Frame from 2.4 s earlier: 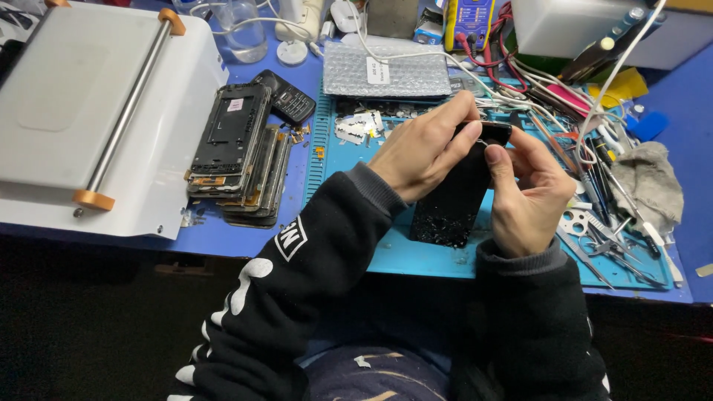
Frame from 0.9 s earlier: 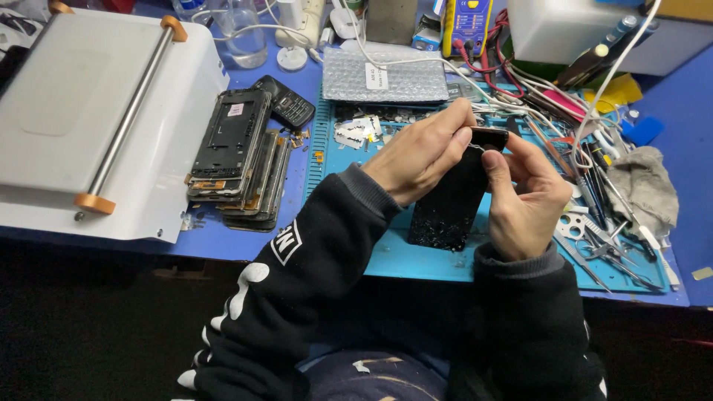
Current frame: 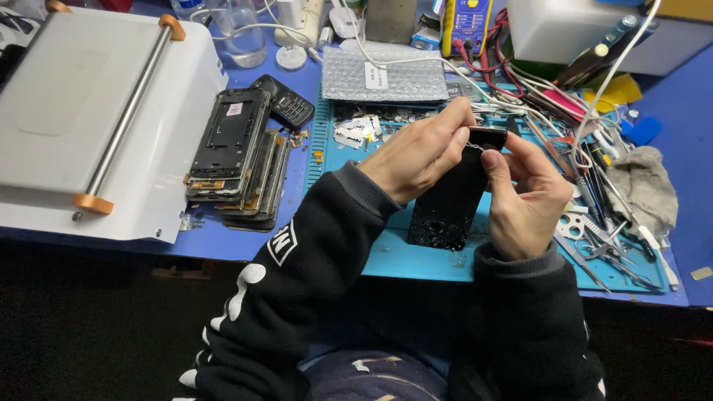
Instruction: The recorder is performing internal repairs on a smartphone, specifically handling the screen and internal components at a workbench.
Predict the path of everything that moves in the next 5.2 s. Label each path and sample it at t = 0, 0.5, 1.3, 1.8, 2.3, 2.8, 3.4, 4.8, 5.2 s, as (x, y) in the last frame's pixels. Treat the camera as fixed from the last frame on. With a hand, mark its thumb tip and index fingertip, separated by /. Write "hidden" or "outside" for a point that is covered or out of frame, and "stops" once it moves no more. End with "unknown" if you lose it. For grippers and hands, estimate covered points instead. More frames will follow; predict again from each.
left hand: (466, 134)/(463, 129) (479, 132)/(462, 128) (465, 116)/(473, 109) (476, 134)/(461, 128) (473, 137)/(461, 125) (466, 133)/(457, 124) (462, 135)/(456, 124) (461, 142)/(457, 127) (473, 134)/(457, 128)
right hand: (487, 154)/(499, 134) (491, 152)/(500, 131) (490, 144)/(490, 151) (530, 140)/(488, 147) (484, 147)/(480, 135) (480, 138)/(474, 133) (475, 141)/(475, 138) (474, 147)/(476, 129) (472, 146)/(478, 136)

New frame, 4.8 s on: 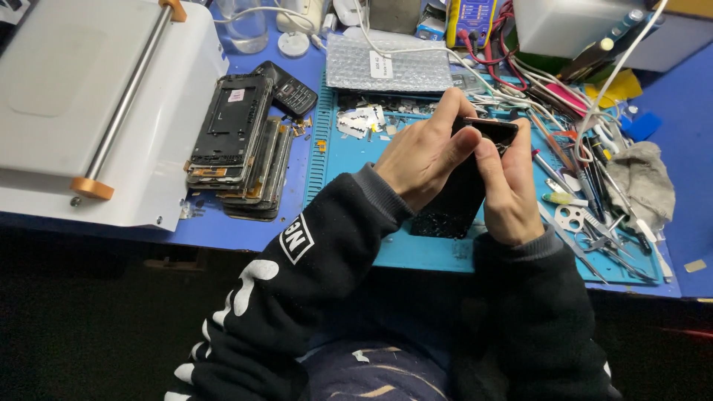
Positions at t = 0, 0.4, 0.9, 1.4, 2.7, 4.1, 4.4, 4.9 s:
left hand: (473, 135)/(466, 120) (485, 127)/(466, 122) (478, 140)/(466, 120) (495, 139)/(467, 118) (475, 128)/(467, 119) (472, 134)/(466, 117) (473, 122)/(466, 123) (471, 132)/(467, 118)
right hand: (483, 141)/(485, 123) (480, 140)/(486, 130) (496, 148)/(487, 123) (500, 146)/(490, 126) (509, 145)/(493, 129) (527, 149)/(487, 133) stops

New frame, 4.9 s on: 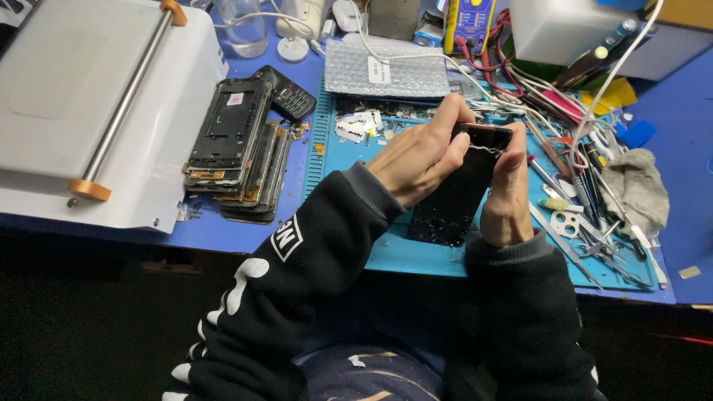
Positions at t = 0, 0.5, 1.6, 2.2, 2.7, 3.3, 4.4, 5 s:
right hand: (522, 154)/(482, 138) (513, 155)/(481, 138) (478, 146)/(484, 132) (480, 146)/(487, 131) (483, 148)/(490, 135) stops

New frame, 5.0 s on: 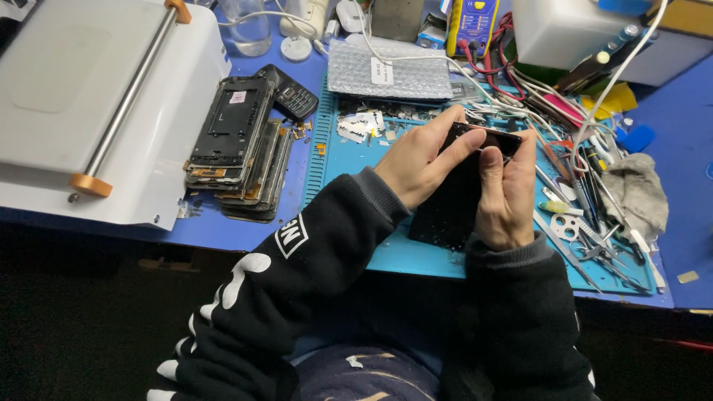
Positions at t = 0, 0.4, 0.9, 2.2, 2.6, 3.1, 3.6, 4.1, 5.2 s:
left hand: (477, 139)/(467, 135) (459, 142)/(459, 136) (466, 140)/(461, 139) (470, 130)/(458, 125) (464, 129)/(457, 128) (458, 117)/(445, 126) (460, 123)/(448, 134) (468, 135)/(452, 129) (456, 134)/(444, 141)

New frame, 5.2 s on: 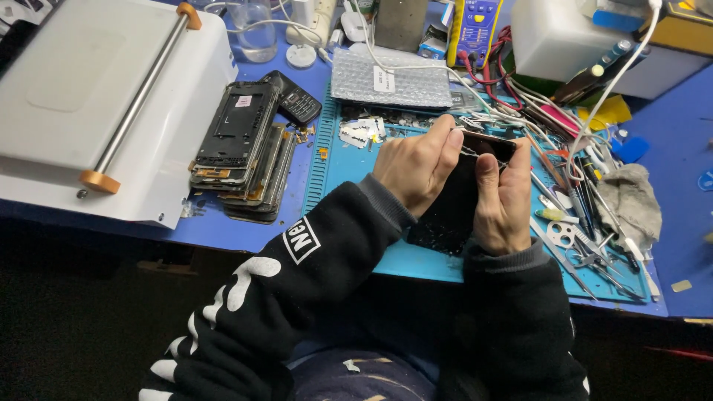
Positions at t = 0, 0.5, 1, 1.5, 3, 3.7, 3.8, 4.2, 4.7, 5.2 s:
left hand: (459, 133)/(447, 141) (479, 145)/(452, 147) (462, 137)/(456, 144) (480, 145)/(468, 162) (464, 143)/(459, 137) (458, 134)/(450, 138) (457, 134)/(458, 137) (458, 134)/(455, 141) stops
right hand: (483, 154)/(486, 138) (487, 154)/(490, 138) (484, 156)/(485, 143) (488, 155)/(489, 141) (491, 146)/(489, 149) (457, 153)/(487, 139) (466, 150)/(493, 140) (462, 148)/(491, 148) (465, 144)/(494, 147) (471, 143)/(495, 140)

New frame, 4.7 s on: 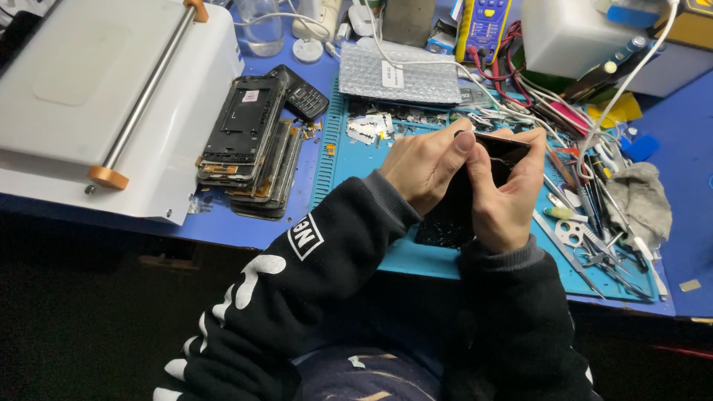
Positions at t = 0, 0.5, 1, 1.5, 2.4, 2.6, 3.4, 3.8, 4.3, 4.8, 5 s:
left hand: (470, 139)/(462, 145) (470, 136)/(462, 147) (472, 136)/(470, 140) (469, 133)/(469, 140) (469, 134)/(466, 142) (465, 128)/(465, 140) (456, 131)/(466, 128) (473, 140)/(470, 135) (463, 145)/(465, 128) (478, 146)/(446, 157) (468, 149)/(447, 158)
right hand: (470, 146)/(499, 149) (476, 144)/(500, 142) (487, 148)/(500, 147) (474, 158)/(496, 147) (476, 150)/(497, 144) (474, 158)/(496, 145) (462, 160)/(497, 142) (462, 161)/(496, 141) (460, 162)/(496, 141) (465, 161)/(499, 142) (460, 164)/(495, 144)

